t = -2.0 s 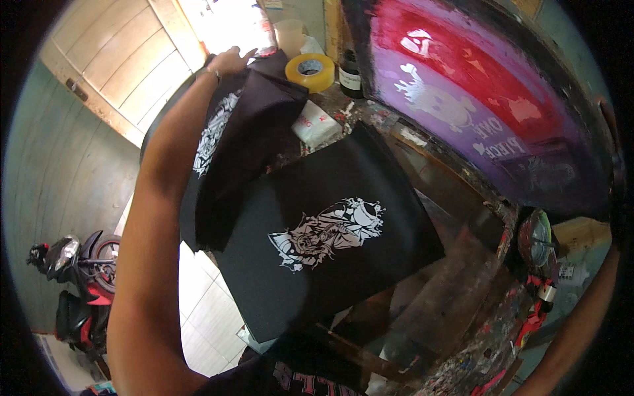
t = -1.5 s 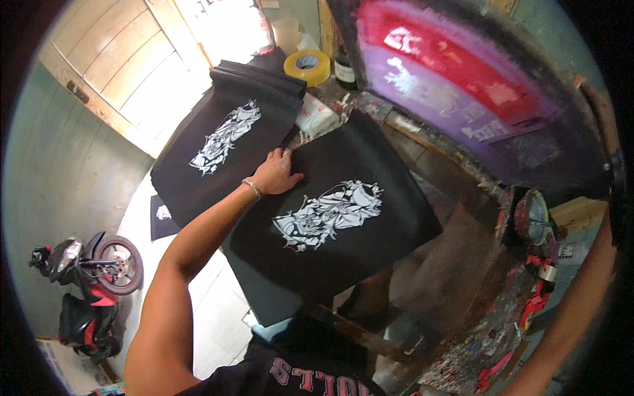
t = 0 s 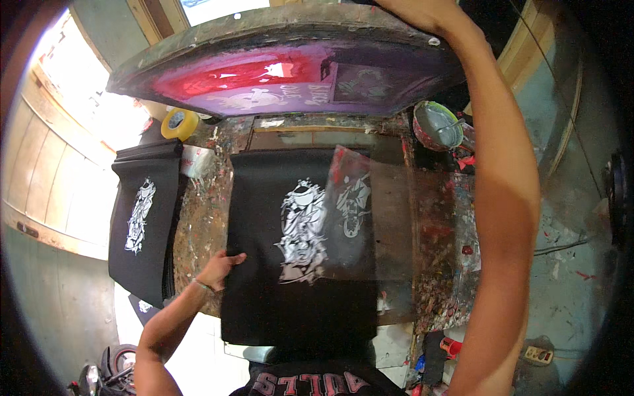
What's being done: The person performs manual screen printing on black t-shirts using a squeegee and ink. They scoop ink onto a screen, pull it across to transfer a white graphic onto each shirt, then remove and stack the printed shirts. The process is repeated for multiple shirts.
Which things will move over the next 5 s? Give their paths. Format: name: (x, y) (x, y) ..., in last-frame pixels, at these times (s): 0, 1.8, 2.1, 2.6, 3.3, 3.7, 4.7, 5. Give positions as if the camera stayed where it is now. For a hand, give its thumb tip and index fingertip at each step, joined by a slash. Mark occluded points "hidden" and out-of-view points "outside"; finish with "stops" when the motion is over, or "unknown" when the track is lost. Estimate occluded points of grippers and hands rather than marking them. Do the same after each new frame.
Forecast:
screen printing frame with purple and red mesh: (287, 71) (292, 90) (293, 88) (294, 85) (291, 83) (291, 87) (291, 93) (292, 94)
black fabric sheet with white graphic: (302, 243) (349, 229) stops
left hand: (245, 252)/(247, 253) (283, 246)/(282, 250) (281, 250)/(270, 233) (280, 279)/(275, 228) (283, 274)/(273, 225) unknown
right hand: outside/(392, 7) (352, 8)/(398, 25) (353, 6)/(397, 23) (353, 4)/(401, 20) (352, 1)/(399, 20) (353, 3)/(400, 20) (355, 3)/(403, 22) (357, 4)/(405, 24)

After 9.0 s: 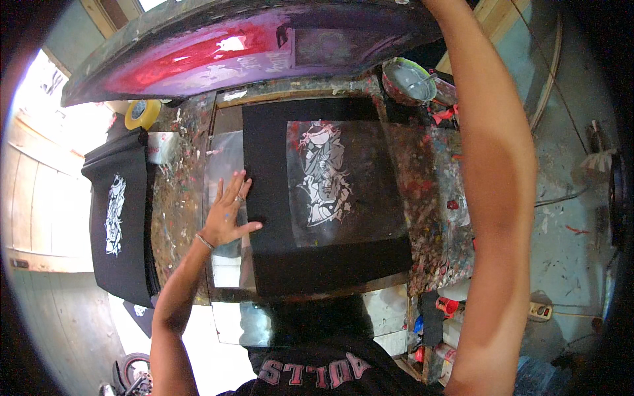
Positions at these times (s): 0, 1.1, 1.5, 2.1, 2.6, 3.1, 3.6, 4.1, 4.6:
screen printing frame with purple and red mesh: (248, 49) (276, 168) stops
black fabric sheet with white graphic: (324, 193) (317, 271) (317, 271) (317, 271) (330, 267) stops
left hand: (263, 226)/(250, 179) (273, 255)/(254, 237) stops
right hand: outside (333, 255)/(343, 227) (342, 258)/(341, 232) (338, 266)/(341, 237) (318, 302)/(328, 273) (318, 304)/(328, 274) (320, 304)/(329, 275) (324, 295)/(341, 264) (326, 296)/(341, 265)

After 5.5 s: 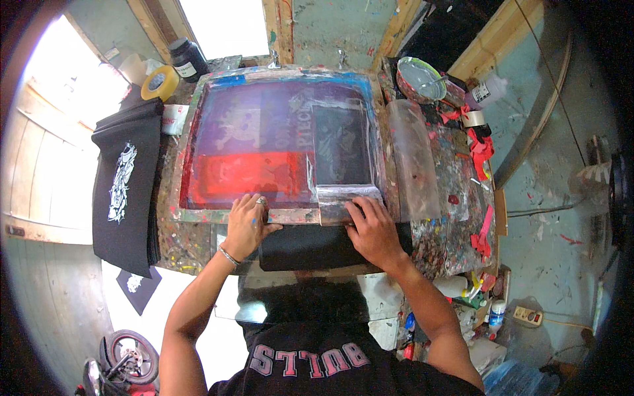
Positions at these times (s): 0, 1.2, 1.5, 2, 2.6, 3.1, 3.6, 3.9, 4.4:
wooden squeegee: (349, 208) (341, 116) (342, 97) (346, 169) (343, 154) (347, 188) (339, 94) (342, 166) (342, 100)
right hand: (351, 225)/(349, 204) (348, 118)/(341, 109) (347, 98)/(341, 89) (354, 167)/(346, 160) (351, 155)/(344, 141) (355, 190)/(349, 181) (344, 96)/(339, 90) (346, 167)/(339, 159) (344, 98)/(339, 94)

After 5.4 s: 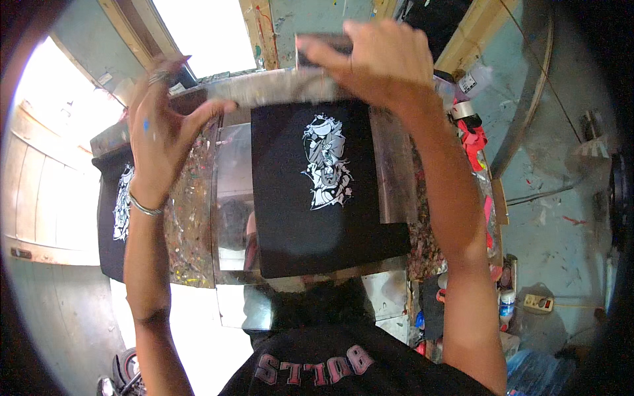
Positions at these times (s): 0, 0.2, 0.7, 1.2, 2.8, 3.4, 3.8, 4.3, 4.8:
screen printing frame with purple and red mesh: (277, 91) (268, 60) (256, 54) (241, 40) (363, 40) (375, 42) (374, 43) (385, 50) (403, 43)
wooden squeegee: (342, 49) (328, 9) outside outside hidden hidden hidden hidden hidden
black fabric sheet with white graphic: (325, 186) (325, 186) (325, 186) (325, 179) (282, 187) (294, 308) (260, 324) (177, 285) (208, 264)
left hand: (231, 109)/(198, 87) (352, 192)/(332, 163) (345, 235)/(342, 214) (255, 108)/(251, 101) (301, 261)/(297, 253) (289, 368)/(286, 362) (229, 323)/(226, 321) (172, 305)/(170, 306) (224, 267)/(236, 268)
right hand: (307, 56)/(363, 56) outside/(355, 13) outside outside (441, 15)/(436, 12) (444, 20)/(439, 16) (455, 36)/(450, 31) (475, 60)/(471, 54) (485, 55)/(483, 51)

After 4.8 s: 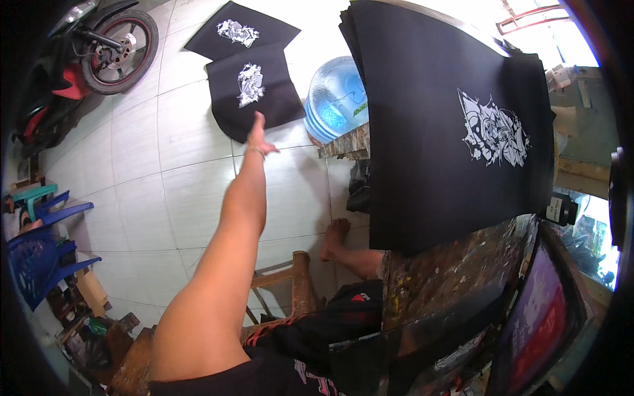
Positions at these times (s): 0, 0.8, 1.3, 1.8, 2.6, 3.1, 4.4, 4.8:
screen printing frame with purple and red mesh: (540, 317) (546, 346) (546, 363) (549, 338) (553, 346) (558, 351) (559, 345) (562, 339)
black fabric sheet with white graphic: (253, 89) (384, 323) stops
black fabric sheet with white graphic: (451, 358) (454, 359) (452, 349) (448, 348) (448, 348) (448, 349) (445, 340) (444, 340)
left hand: (253, 115)/(252, 129) (438, 338)/(465, 327) (424, 334)/(468, 314) (302, 355)/(294, 353) (322, 387)/(314, 370) (373, 353)/(426, 342) (427, 329)/(471, 308) (440, 328)/(483, 307)
right hand: outside/(525, 395) (546, 381)/(540, 382) unknown

